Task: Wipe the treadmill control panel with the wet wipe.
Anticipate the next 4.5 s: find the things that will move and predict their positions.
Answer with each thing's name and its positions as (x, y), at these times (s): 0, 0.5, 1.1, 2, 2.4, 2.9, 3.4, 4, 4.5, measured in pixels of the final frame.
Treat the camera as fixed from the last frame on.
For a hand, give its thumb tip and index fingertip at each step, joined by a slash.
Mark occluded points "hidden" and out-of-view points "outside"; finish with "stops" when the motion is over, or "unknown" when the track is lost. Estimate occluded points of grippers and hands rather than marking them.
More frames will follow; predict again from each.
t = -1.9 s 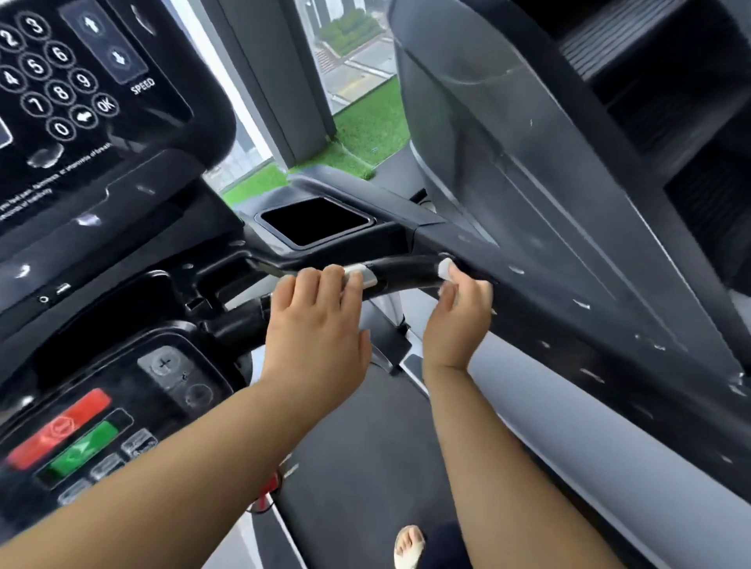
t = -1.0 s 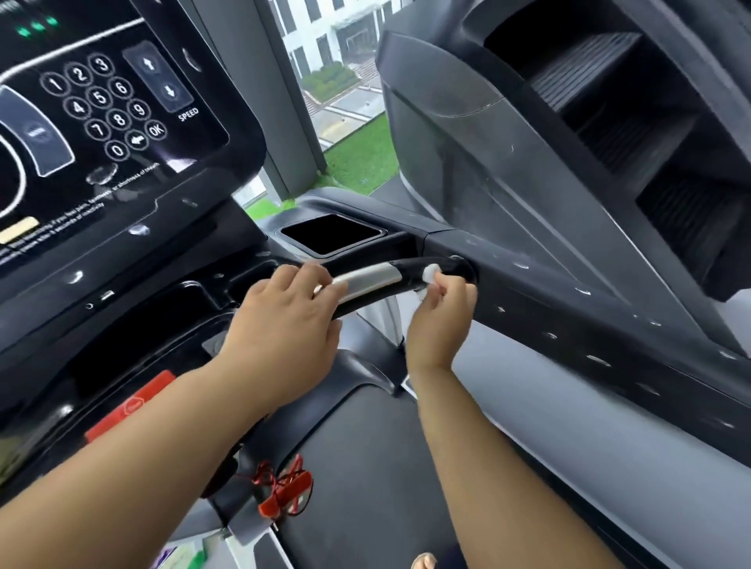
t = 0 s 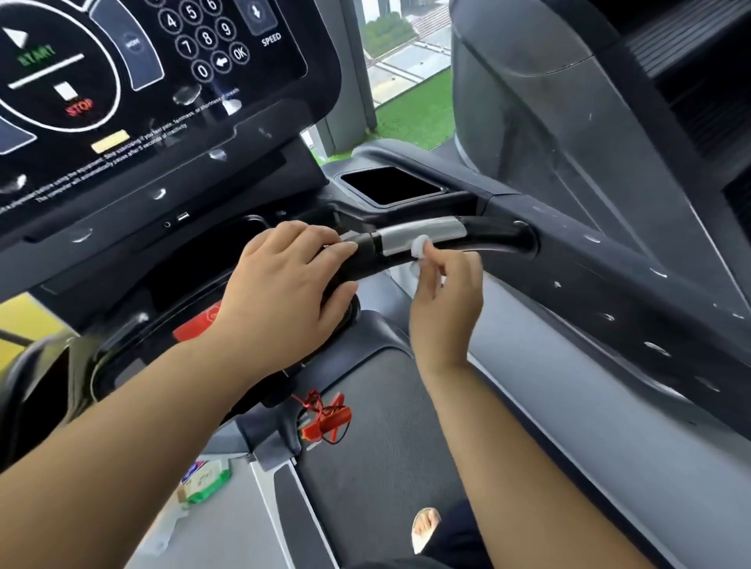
white wet wipe: (420, 249) (370, 267) (327, 234) (412, 225) (431, 223) (469, 224) (469, 208) (469, 187) (445, 142)
left hand: (351, 278)/(341, 250) (324, 273)/(318, 238) (302, 266)/(317, 243) (405, 236)/(401, 225) (434, 226)/(425, 224) (455, 219)/(434, 229) (459, 212)/(439, 226) (455, 169)/(434, 172) (442, 128)/(438, 125)
right hand: (432, 257)/(425, 252) (379, 271)/(379, 271) (331, 232)/(323, 231) (412, 223)/(404, 230) (438, 220)/(431, 225) (470, 218)/(461, 230) (490, 217)/(478, 240) (464, 184)/(459, 178) (457, 128)/(437, 145)

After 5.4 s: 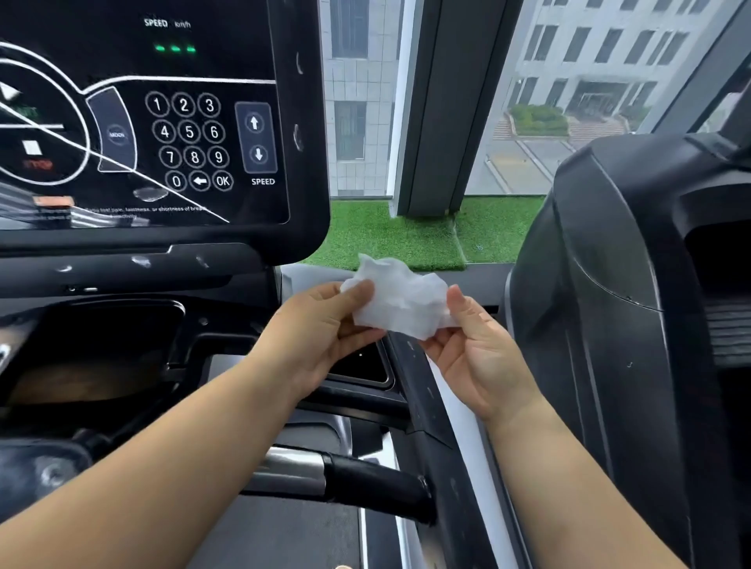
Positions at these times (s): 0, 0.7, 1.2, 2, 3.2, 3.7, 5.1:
white wet wipe: (399, 299) (392, 335) (380, 343) (389, 338) (382, 351) (415, 348) (345, 404)
left hand: (372, 284)/(381, 289) (377, 320)/(383, 318) (387, 326)/(388, 328) (391, 326)/(373, 295) (374, 345)/(366, 336) (348, 376)/(348, 359) (319, 401)/(329, 375)
right hand: (449, 289)/(433, 295) (414, 301)/(412, 307) (410, 320)/(398, 321) (422, 290)/(400, 309) (394, 329)/(396, 338) (428, 351)/(426, 342) (367, 407)/(341, 377)

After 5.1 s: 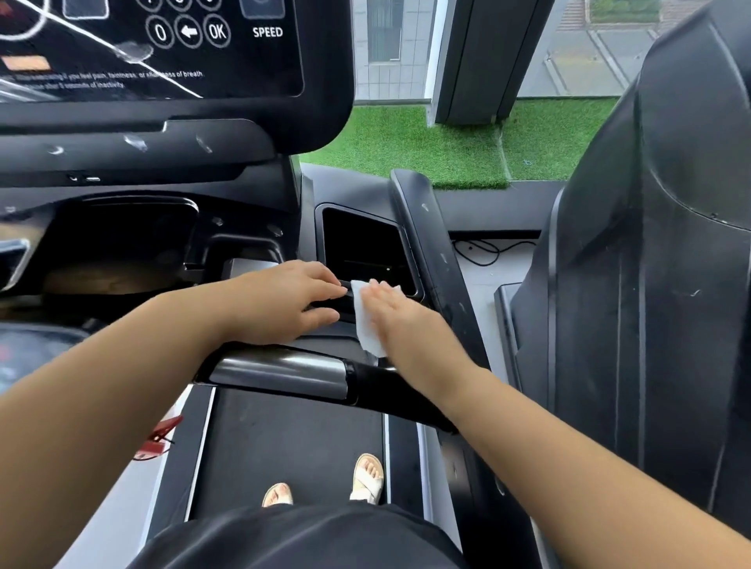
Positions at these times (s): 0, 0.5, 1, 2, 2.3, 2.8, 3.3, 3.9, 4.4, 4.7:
white wet wipe: (370, 316) (373, 314) (355, 303) (297, 251) (291, 249) (265, 226) (231, 217) (225, 221) (207, 214) (210, 213)
left hand: (342, 310)/(353, 285) (314, 314)/(331, 279) (274, 294)/(295, 248) (241, 281)/(265, 226) (209, 277)/(233, 228) (205, 273)/(229, 228) (182, 271)/(198, 233) (187, 269)/(199, 230) (183, 271)/(200, 229) (181, 272)/(198, 229)
right hand: (394, 319)/(366, 288) (393, 339)/(379, 313) (369, 325)/(351, 305) (260, 293)/(287, 240) (256, 295)/(282, 237) (225, 281)/(261, 217) (193, 277)/(225, 209) (205, 271)/(225, 215) (175, 262)/(203, 207) (197, 248)/(200, 204)

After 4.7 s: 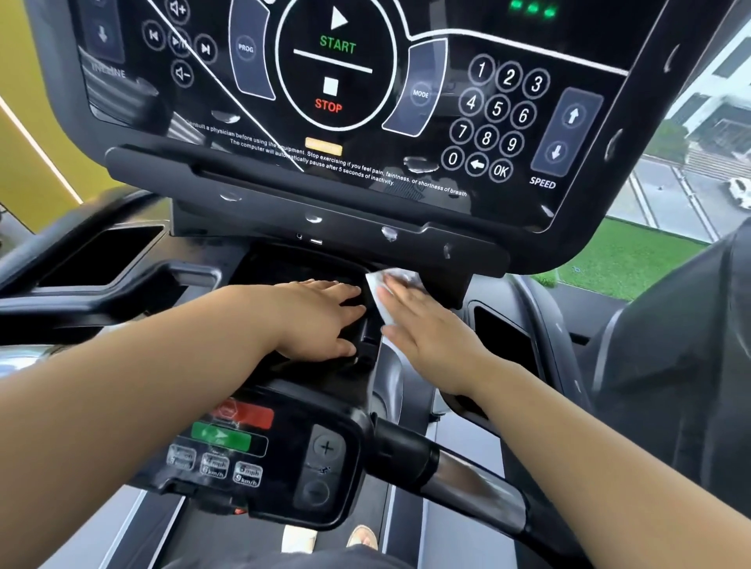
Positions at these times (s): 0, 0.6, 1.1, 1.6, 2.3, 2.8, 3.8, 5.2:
white wet wipe: (393, 292) (380, 328) (511, 241) (477, 241) (461, 227) (453, 217) (357, 206) (298, 188)
left hand: (358, 344)/(368, 299) (347, 324)/(359, 301) (377, 275)/(394, 265) (366, 277)/(377, 233) (362, 272)/(378, 223) (303, 228)/(319, 177) (278, 257)/(295, 205) (197, 198)/(222, 176)
right hand: (378, 324)/(379, 278) (400, 331)/(373, 330) (539, 252)/(525, 220) (426, 304)/(449, 232) (420, 302)/(430, 229) (407, 289)/(433, 214) (338, 274)/(322, 207) (308, 268)/(264, 192)

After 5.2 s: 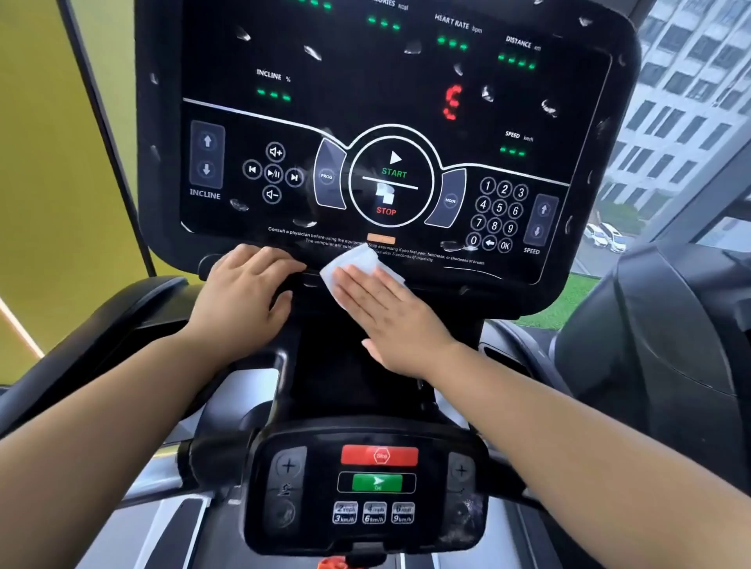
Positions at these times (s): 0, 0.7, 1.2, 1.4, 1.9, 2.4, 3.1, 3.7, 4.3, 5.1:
white wet wipe: (356, 271) (359, 269) (318, 264) (319, 263) (292, 261) (332, 268) (197, 235) (146, 145) (130, 120) outside
left hand: (290, 289)/(295, 268) (280, 297)/(287, 264) (239, 287)/(250, 255) (237, 286)/(249, 256) (234, 288)/(248, 261) (196, 292)/(186, 252) (126, 282)/(155, 270) (139, 274)/(169, 249) (148, 230)/(176, 201) (165, 160)/(176, 140)
right hand: (360, 335)/(338, 278) (372, 332)/(342, 273) (312, 336)/(294, 274) (319, 332)/(300, 275) (286, 331)/(267, 272) (326, 333)/(307, 277) (190, 302)/(179, 240) (134, 208)/(122, 140) (152, 175)/(111, 124) (145, 44)/outside

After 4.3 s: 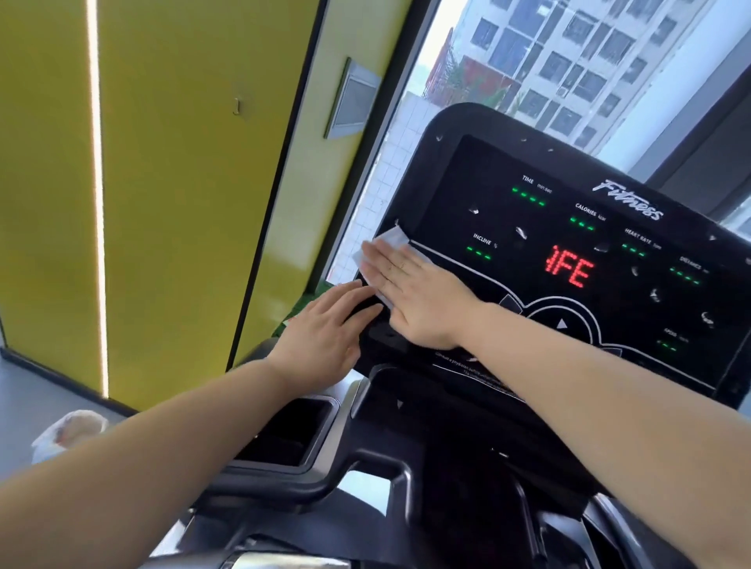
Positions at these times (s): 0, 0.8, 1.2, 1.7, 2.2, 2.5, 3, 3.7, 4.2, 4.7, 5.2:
white wet wipe: (383, 256) (432, 162) (461, 116) (487, 127) (456, 139) (470, 125) (494, 124) (535, 148) (600, 181) (701, 235) outside
left hand: (352, 334)/(370, 310) (393, 288)/(390, 266) (425, 238)/(416, 209) (421, 233)/(411, 203) (416, 233)/(405, 203) (417, 233)/(406, 206) (434, 240)/(414, 211) (470, 232)/(450, 201) (522, 245)/(500, 215) (556, 265)/(531, 234) (562, 274)/(535, 229)
right hand: (387, 301)/(361, 251) (404, 201)/(408, 145) (417, 146)/(444, 95) (421, 145)/(477, 101) (426, 182)/(437, 129) (429, 166)/(448, 108) (445, 145)/(481, 98) (485, 175)/(524, 128) (542, 192)/(592, 157) (634, 215)/(692, 203) (690, 241)/(743, 227)

